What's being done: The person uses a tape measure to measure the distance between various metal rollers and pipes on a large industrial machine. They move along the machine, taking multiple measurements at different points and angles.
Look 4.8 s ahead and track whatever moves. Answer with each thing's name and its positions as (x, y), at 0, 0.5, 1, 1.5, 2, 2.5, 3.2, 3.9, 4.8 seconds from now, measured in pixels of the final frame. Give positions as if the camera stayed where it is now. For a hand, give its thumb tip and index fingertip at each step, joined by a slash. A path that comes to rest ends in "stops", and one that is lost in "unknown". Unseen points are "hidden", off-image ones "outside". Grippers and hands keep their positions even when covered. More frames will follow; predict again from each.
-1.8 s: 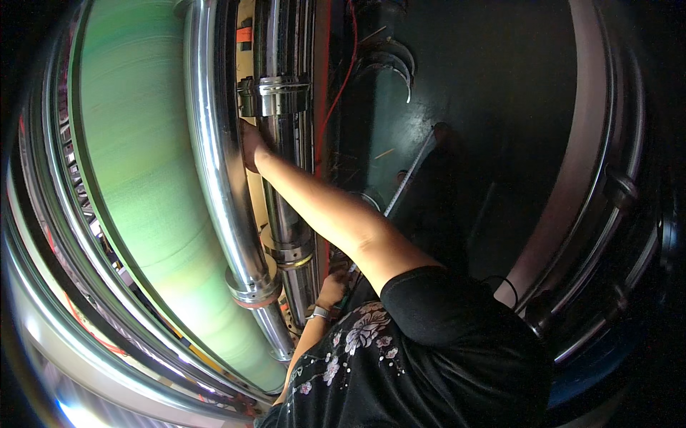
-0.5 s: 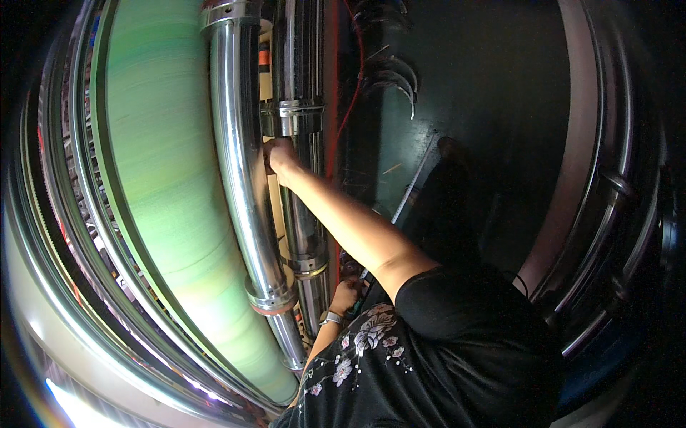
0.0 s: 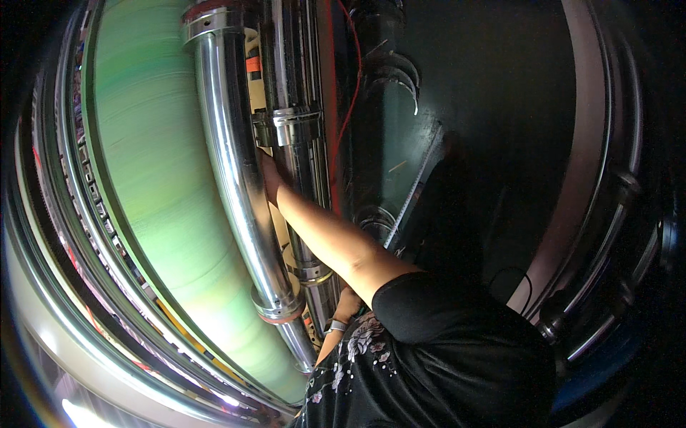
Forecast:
green tape measure with white blade: (407, 199) (403, 204) (410, 203) (410, 203) (385, 255) (391, 210) (359, 200) (322, 207) (315, 195)
silver hex key: hidden hidden hidden hidden (282, 143) (308, 104) (321, 67) (327, 41) (322, 31)
left hand: (366, 292)/(366, 281) (363, 294)/(361, 284) (363, 294)/(366, 287) (361, 295)/(365, 288) (363, 285)/(366, 285) (361, 277)/(363, 282) (353, 282)/(353, 287) (329, 282)/(332, 283) (318, 274)/(320, 268)
right hand: (256, 149)/(243, 152) (257, 142)/(243, 148) (258, 148)/(247, 152) (253, 145)/(244, 147) (287, 145)/(289, 159) (312, 107)/(329, 122) (325, 70)/(340, 61) (325, 46)/(343, 60) (300, 28)/(317, 55)

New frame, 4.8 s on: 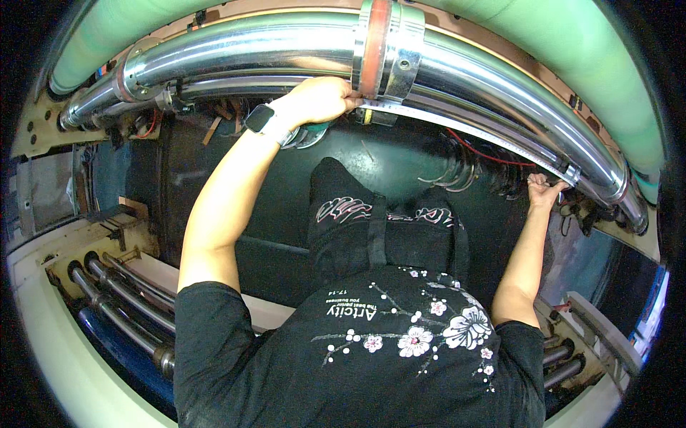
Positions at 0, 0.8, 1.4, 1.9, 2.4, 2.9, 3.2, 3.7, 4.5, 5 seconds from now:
green tape measure with white blade: (456, 125) (454, 122) (452, 122) (453, 122) (453, 121) (455, 120) (453, 120) (453, 120) (424, 196) (384, 204)
silver hex key: (561, 196) (563, 197) (565, 196) (564, 196) (562, 196) (563, 197) (562, 197) (562, 198) (567, 201) (550, 175)
left hand: (358, 103)/(353, 101) (363, 104)/(355, 97) (363, 103)/(358, 96) (364, 103)/(357, 97) (362, 102)/(358, 96) (364, 101)/(361, 95) (363, 102)/(360, 96) (363, 102)/(362, 96) (351, 173)/(331, 166) (342, 201)/(312, 197)
right hand: (569, 185)/(546, 177) (573, 183)/(550, 178) (573, 180)/(551, 173) (573, 180)/(554, 173) (573, 182)/(551, 175) (572, 181)/(550, 179) (573, 182)/(550, 174) (571, 182)/(549, 177) (569, 210)/(565, 207) (555, 182)/(553, 185)

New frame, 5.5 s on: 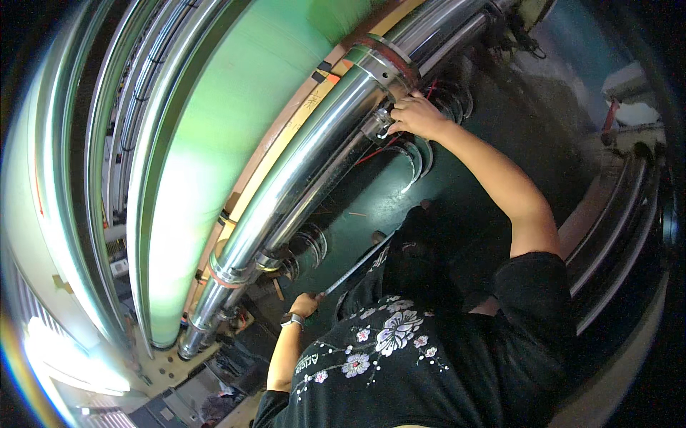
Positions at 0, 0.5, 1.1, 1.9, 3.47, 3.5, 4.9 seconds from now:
green tape measure with white blade: (352, 271) (340, 280) (327, 285) (367, 239) hidden hidden hidden
silver hex key: (386, 132) (388, 139) (383, 142) (388, 40) (397, 92) stops
left hand: (323, 294)/(316, 298) (312, 302)/(307, 307) (308, 301)/(301, 308) (343, 268)/(337, 276) (411, 281)/(386, 276) (410, 282)/(386, 277) (399, 251)/(388, 244)
right hand: (390, 131)/(397, 119) (390, 141)/(401, 149) (383, 147)/(374, 158) (401, 49)/(399, 41) (402, 105)/(405, 122) (401, 105)/(404, 122) (404, 96)/(406, 120)

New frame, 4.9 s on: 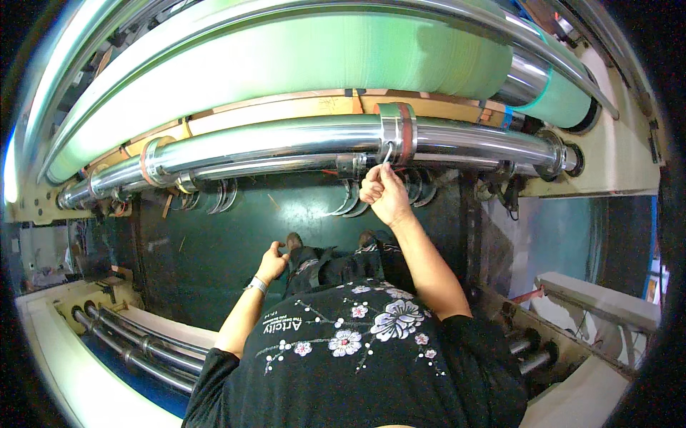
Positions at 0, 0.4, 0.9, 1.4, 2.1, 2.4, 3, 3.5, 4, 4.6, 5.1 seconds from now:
green tape measure with white blade: hidden hidden hidden hidden hidden hidden (318, 216) (260, 235) (246, 185) (217, 175) (215, 175)
silver hex key: (387, 155) (402, 152) (402, 109) (369, 106) (356, 88) (355, 99) (328, 217) (289, 217) (340, 213) (387, 210) (371, 213)
metal shaft collar with red band: (398, 132) (398, 132) (398, 135) (369, 133) (354, 122) (355, 129) (355, 136) stops
left hand: (288, 255)/(283, 244) (285, 258)/(280, 250) (357, 167)/(350, 145) (366, 157)/(362, 110) (345, 141)/(350, 102) (345, 150)/(347, 104) (332, 251)/(321, 177) (269, 249)/(279, 204) (188, 201)/(187, 202) (182, 181)/(181, 179) (186, 180)/(186, 174)
right hand: (389, 163)/(375, 178) (413, 156)/(418, 177) (408, 105)/(410, 100) (379, 117)/(381, 107) (361, 95)/(366, 100) (363, 102)/(368, 105) (323, 228)/(320, 220) (286, 233)/(292, 231) (386, 160)/(387, 154) (377, 213)/(377, 216) (360, 222)/(361, 224)

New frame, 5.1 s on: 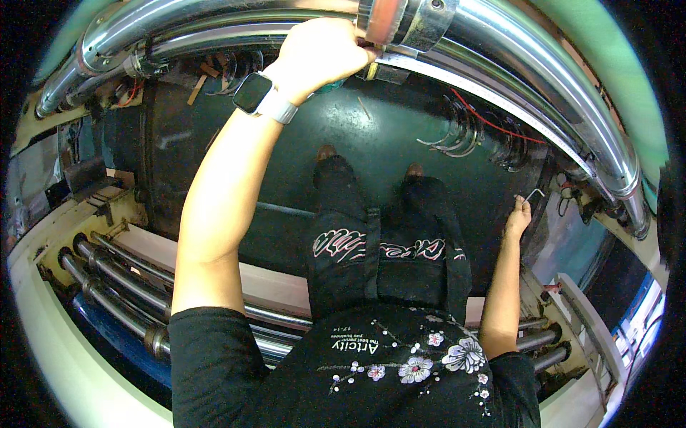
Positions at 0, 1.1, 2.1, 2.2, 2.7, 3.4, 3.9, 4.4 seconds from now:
green tape measure with white blade: (472, 87) (477, 90) (497, 100) (503, 101) (448, 215) (402, 204) (408, 187) (400, 185)
silver hex key: (533, 194) (521, 193) (508, 204) (511, 201) (616, 196) (619, 180) (600, 179) (603, 182)
left hand: (377, 55)/(364, 43) (373, 57)/(358, 49) (388, 55)/(367, 45) (374, 54)/(349, 39) (391, 182)/(354, 178) (351, 218)/(326, 225) (356, 184)/(326, 185) (360, 191)/(333, 184)
right hand: (519, 196)/(515, 196) (509, 196)/(505, 197) (495, 208)/(491, 209) (499, 207)/(496, 205) (618, 209)/(617, 203) (625, 182)/(626, 180) (593, 183)/(584, 183) (598, 187)/(589, 185)

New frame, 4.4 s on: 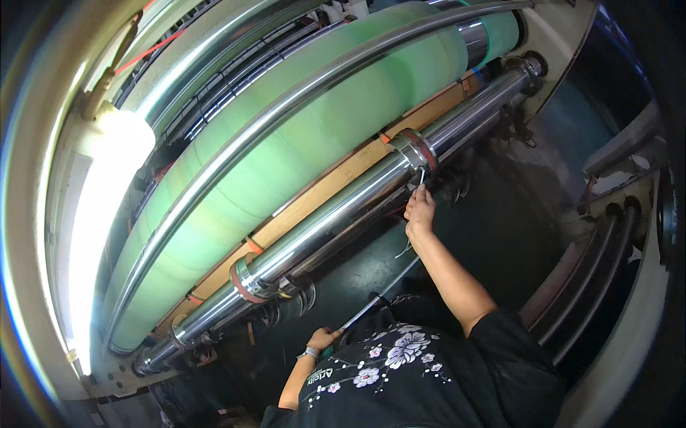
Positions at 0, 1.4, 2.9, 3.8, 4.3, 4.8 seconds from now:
green tape measure with white blade: (364, 309) (314, 364) (370, 399) (325, 412) outside outside
silver hex key: (422, 177) (282, 360) (355, 416) (285, 422) outside outside
left hand: (342, 330)/(333, 336) (347, 380)/(354, 381) (424, 359)/(425, 358) (376, 399)/(378, 392) (315, 423)/(319, 419) outside
right hand: (424, 184)/(417, 195) (287, 361)/(296, 355) (361, 410)/(357, 405) (287, 420)/(296, 417) outside outside

